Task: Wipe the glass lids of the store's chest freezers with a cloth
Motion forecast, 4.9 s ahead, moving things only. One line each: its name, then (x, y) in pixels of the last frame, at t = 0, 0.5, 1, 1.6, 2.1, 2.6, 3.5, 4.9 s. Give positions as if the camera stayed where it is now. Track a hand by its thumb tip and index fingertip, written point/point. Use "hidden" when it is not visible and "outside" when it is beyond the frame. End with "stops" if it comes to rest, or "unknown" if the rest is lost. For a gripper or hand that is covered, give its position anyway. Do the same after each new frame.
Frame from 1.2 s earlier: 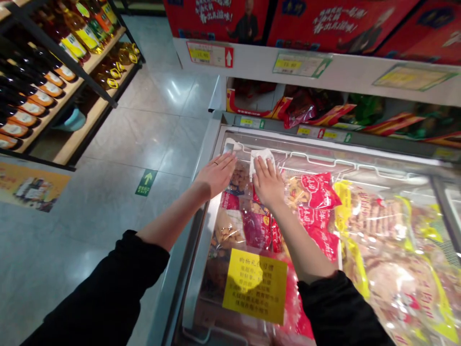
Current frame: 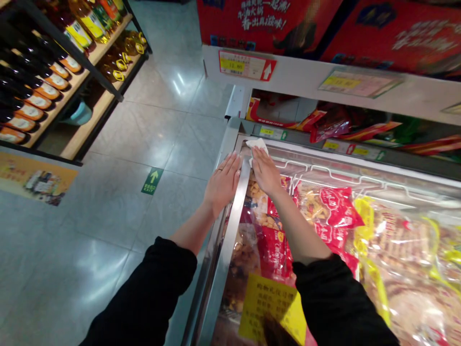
white wiping cloth: (257, 148) (261, 145) (274, 149) (278, 151) (286, 152) (295, 153) (311, 163) (324, 164)
left hand: (238, 172)/(241, 157) (240, 175)/(247, 164) (239, 175)/(246, 164) (273, 184)/(275, 166) (264, 184)/(267, 168) (263, 185)/(266, 168) (269, 187)/(271, 171) (270, 186)/(269, 170)
right hand: (253, 161)/(249, 149) (256, 157)/(253, 144) (267, 163)/(265, 147) (273, 168)/(268, 152) (281, 168)/(277, 152) (288, 169)/(285, 153) (301, 178)/(301, 160) (317, 181)/(311, 163)

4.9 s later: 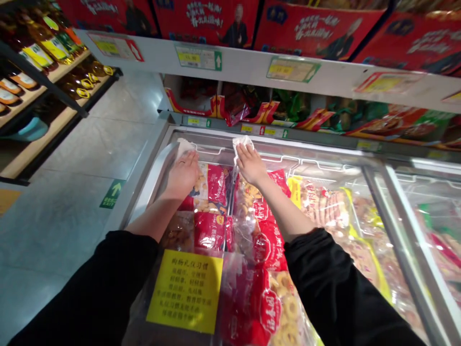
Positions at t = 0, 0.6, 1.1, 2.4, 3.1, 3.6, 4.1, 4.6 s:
white wiping cloth: (242, 145) (256, 145) (265, 145) (281, 154) (303, 164) (295, 151) (292, 153) (301, 156)
left hand: (194, 167)/(197, 155) (245, 177)/(245, 162) (242, 178)/(242, 162) (241, 178)/(244, 160) (244, 178)/(242, 161) (279, 180)/(276, 163) stops
right hand: (238, 160)/(235, 146) (254, 159)/(249, 147) (261, 159)/(259, 146) (281, 170)/(273, 155) (297, 176)/(293, 162) (297, 165)/(289, 153) (294, 168)/(283, 156) (299, 170)/(290, 157)

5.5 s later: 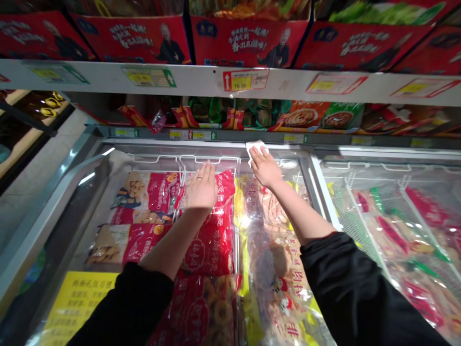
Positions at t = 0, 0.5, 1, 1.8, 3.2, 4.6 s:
white wiping cloth: (256, 150) (276, 149) (290, 151) (284, 156) (299, 204) (308, 159)
left hand: (213, 182)/(213, 166) (252, 183)/(251, 167) (250, 183)/(251, 166) (250, 183)/(250, 166) (253, 182)/(251, 166) (295, 218)/(298, 201)
right hand: (252, 161)/(250, 150) (271, 160)/(269, 148) (285, 162)/(281, 151) (285, 169)/(276, 157) (298, 223)/(287, 203) (306, 168)/(300, 155)

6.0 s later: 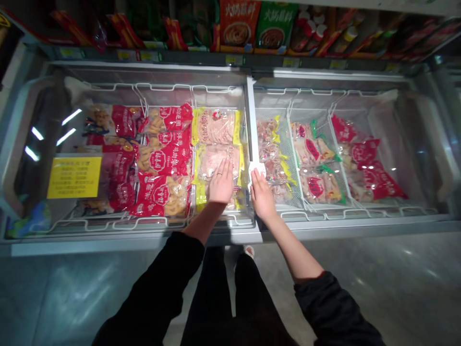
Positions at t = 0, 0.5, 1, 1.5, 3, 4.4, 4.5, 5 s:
white wiping cloth: (256, 172) (262, 208) (267, 206) (271, 202) (281, 202) (271, 180) (266, 184) (273, 178)
left hand: (229, 177)/(231, 161) (250, 210)/(244, 192) (252, 212)/(251, 193) stops
right hand: (252, 187)/(250, 170) (264, 229)/(253, 210) (266, 221)/(258, 204) (267, 219)/(262, 201) (286, 223)/(273, 205) (274, 201)/(261, 180) (271, 205)/(257, 187) (273, 197)/(263, 178)

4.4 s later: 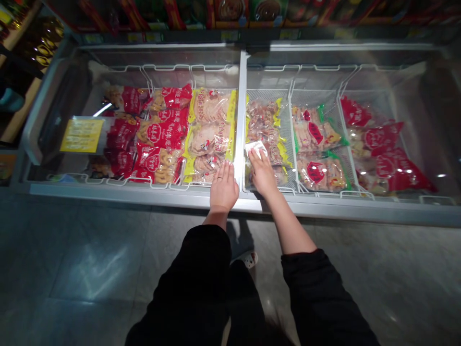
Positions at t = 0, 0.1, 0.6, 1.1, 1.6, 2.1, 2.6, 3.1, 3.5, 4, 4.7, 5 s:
white wiping cloth: (256, 151) (250, 155) (258, 149) (264, 150) (261, 157) (261, 146) (253, 151) (250, 148) (268, 132) (260, 139) (265, 121) (251, 127)
left hand: (232, 181)/(232, 165) (232, 181)/(232, 165) (231, 182)/(233, 163) (231, 182)/(233, 164) (232, 168)/(238, 152) (238, 142)/(239, 128) stops
right hand: (258, 173)/(247, 152) (254, 177)/(241, 157) (257, 170)/(249, 150) (264, 170)/(256, 151) (259, 173)/(253, 158) (255, 159)/(258, 150) (252, 166)/(249, 150) (246, 162)/(241, 147) (260, 144)/(262, 130) (258, 153)/(256, 139) (259, 135)/(259, 122) (249, 139)/(244, 128)

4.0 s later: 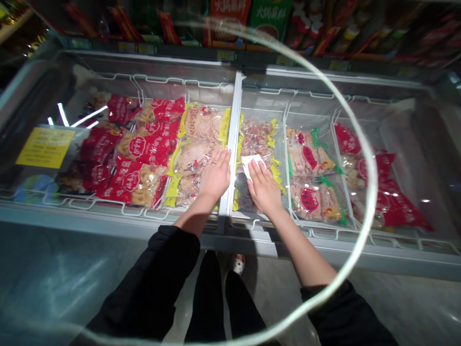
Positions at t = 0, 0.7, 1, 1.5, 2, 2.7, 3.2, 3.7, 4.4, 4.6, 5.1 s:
white wiping cloth: (252, 165) (258, 146) (243, 151) (244, 137) (247, 129) (244, 124) (256, 113) (260, 112) (248, 103) (247, 114) (247, 101)
right hand: (249, 180)/(248, 164) (251, 160)/(252, 146) (239, 164)/(235, 151) (237, 149)/(234, 137) (241, 142)/(241, 129) (238, 139)/(236, 126) (249, 125)/(248, 113) (253, 123)/(253, 113) (245, 115)/(241, 105) (246, 128)/(239, 118) (244, 113)/(238, 105)

